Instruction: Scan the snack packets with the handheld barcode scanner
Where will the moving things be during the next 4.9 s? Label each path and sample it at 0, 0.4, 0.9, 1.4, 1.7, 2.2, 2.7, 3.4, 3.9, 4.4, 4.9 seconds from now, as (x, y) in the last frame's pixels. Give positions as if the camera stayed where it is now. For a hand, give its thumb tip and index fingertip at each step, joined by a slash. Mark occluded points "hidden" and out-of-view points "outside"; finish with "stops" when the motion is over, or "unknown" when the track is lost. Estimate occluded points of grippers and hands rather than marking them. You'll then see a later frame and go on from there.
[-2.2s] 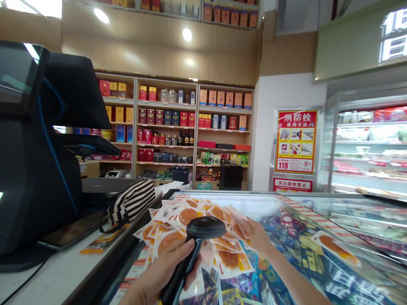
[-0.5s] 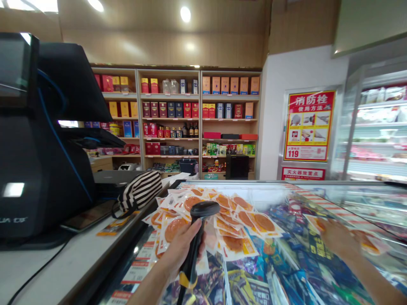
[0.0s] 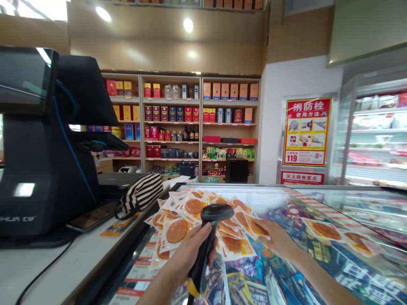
black and yellow barcode scanner: (207, 237) (212, 247) (224, 258) (227, 264) (228, 264) (190, 250) (191, 251) (209, 264) (226, 259) (226, 258) (229, 251)
orange round snack packet: (259, 227) (270, 215) (270, 214) (273, 213) (276, 212) (306, 224) (336, 237) stops
orange round snack packet: hidden hidden hidden hidden hidden (249, 225) (246, 227) (271, 218) (284, 218) stops
left hand: (210, 223)/(215, 234) (213, 232)/(218, 253) (225, 248)/(230, 262) (229, 250)/(234, 266) (228, 251)/(232, 267) (198, 235)/(202, 245) (196, 235)/(200, 248) (214, 242)/(217, 263) (228, 240)/(232, 258) (231, 239)/(236, 260) (234, 234)/(238, 252)
right hand: (262, 237)/(253, 221) (275, 213)/(269, 212) (276, 212)/(273, 208) (279, 210)/(276, 206) (283, 209)/(277, 205) unknown

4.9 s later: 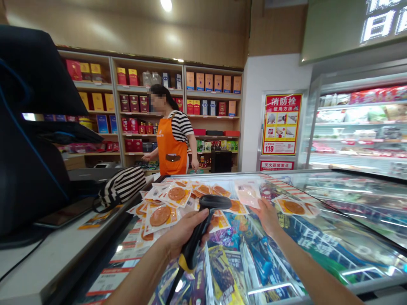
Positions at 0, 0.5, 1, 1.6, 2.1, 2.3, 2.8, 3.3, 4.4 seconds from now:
black and yellow barcode scanner: (202, 223) (200, 222) (199, 220) (200, 220) (201, 224) (200, 224) (194, 223) (169, 228) (178, 237)
orange round snack packet: (248, 194) (248, 194) (248, 193) (247, 193) (248, 193) (248, 194) (251, 194) hidden (277, 207)
left hand: (207, 209)/(210, 223) (203, 206)/(209, 221) (203, 203)/(209, 217) (203, 205)/(209, 218) (204, 208)/(210, 223) (203, 209)/(209, 224) (199, 209)/(202, 223) (174, 212)/(180, 223) (183, 220)/(190, 234)

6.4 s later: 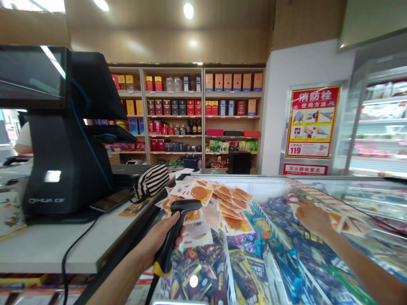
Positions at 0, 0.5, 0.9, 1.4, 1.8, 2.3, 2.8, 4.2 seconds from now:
black and yellow barcode scanner: (174, 228) (176, 241) (199, 237) (225, 236) (222, 231) (218, 228) (212, 223) (198, 221)
orange round snack packet: (299, 206) (314, 214) (314, 214) (314, 214) (314, 214) (314, 214) (314, 214) hidden
orange round snack packet: (236, 225) (233, 223) (260, 206) (269, 205) (269, 205) (269, 207) (274, 203) (297, 207)
left hand: (181, 213)/(183, 225) (183, 224)/(187, 237) (203, 221)/(212, 232) (229, 217)/(237, 234) (224, 214)/(234, 226) (221, 211)/(229, 226) (214, 207)/(224, 217) (200, 204)/(210, 214)
right hand: (298, 211)/(294, 205) (237, 228)/(235, 228) (276, 200)/(272, 200) (282, 201)/(279, 200) (283, 202)/(279, 201) (282, 204)/(279, 203) (287, 200)/(285, 199) unknown

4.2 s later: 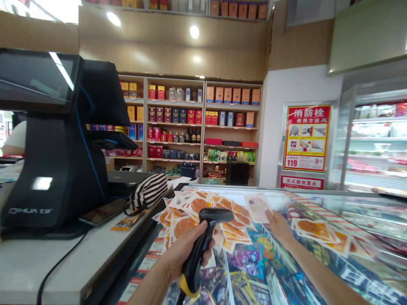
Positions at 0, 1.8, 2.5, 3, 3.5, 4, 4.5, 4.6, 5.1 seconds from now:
black and yellow barcode scanner: (203, 240) (198, 231) (200, 236) (200, 239) (214, 238) (229, 245) (205, 234) (198, 234) (192, 235)
orange round snack packet: hidden (297, 217) (319, 230) (319, 230) (319, 230) (319, 230) (319, 230) hidden hidden
orange round snack packet: hidden hidden (242, 214) (247, 220) (270, 210) (267, 209) (293, 213) (297, 214) (304, 221)
left hand: (206, 221)/(216, 232) (201, 215)/(207, 225) (205, 220)/(207, 234) (205, 222)/(209, 234) (216, 219)/(226, 233) (230, 224)/(238, 242) (209, 218)/(214, 232) (203, 217)/(208, 230) (195, 218)/(202, 231)

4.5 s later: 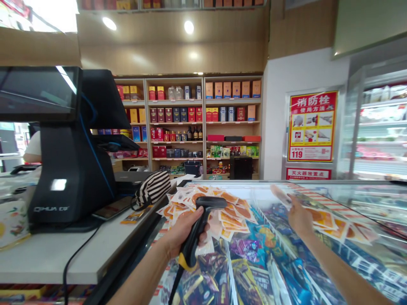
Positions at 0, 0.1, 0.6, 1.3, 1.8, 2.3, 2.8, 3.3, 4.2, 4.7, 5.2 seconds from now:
black and yellow barcode scanner: (200, 223) (194, 223) (190, 225) (183, 230) (202, 231) (204, 225) (209, 220) (185, 219) (180, 235) (206, 231) (204, 229)
orange round snack packet: (289, 202) (294, 203) (301, 210) (302, 211) (302, 211) (302, 211) (302, 211) hidden hidden hidden hidden
orange round snack packet: hidden hidden hidden (249, 206) (249, 204) (247, 202) (252, 198) (296, 212) stops
orange round snack packet: hidden hidden hidden hidden hidden hidden hidden hidden (240, 211) (248, 205) (256, 204)
left hand: (203, 208)/(209, 221) (198, 208)/(203, 220) (192, 209)/(199, 221) (186, 214)/(192, 228) (204, 215)/(214, 227) (206, 210)/(213, 223) (212, 208)/(217, 220) (189, 205)/(194, 219) (183, 221)/(189, 233) (208, 216)/(219, 226) (207, 214)/(215, 225)

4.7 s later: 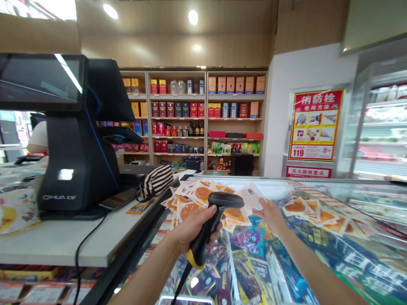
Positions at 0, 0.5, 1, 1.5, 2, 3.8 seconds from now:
black and yellow barcode scanner: (212, 220) (209, 219) (190, 220) (185, 223) (185, 229) (186, 225)
orange round snack packet: (252, 198) (259, 198) (287, 210) (302, 211) (302, 211) hidden
orange round snack packet: hidden hidden (235, 214) (235, 214) (229, 214) (298, 211)
left hand: (214, 207)/(224, 217) (212, 205)/(220, 216) (194, 206)/(197, 217) (189, 210)/(191, 223) (188, 213)/(193, 226) (190, 211)/(192, 223)
right hand: (259, 199)/(255, 199) (270, 198)/(266, 195) (293, 218)/(289, 217) (260, 216)/(257, 206) (228, 223)/(229, 209) (287, 221)/(282, 208)

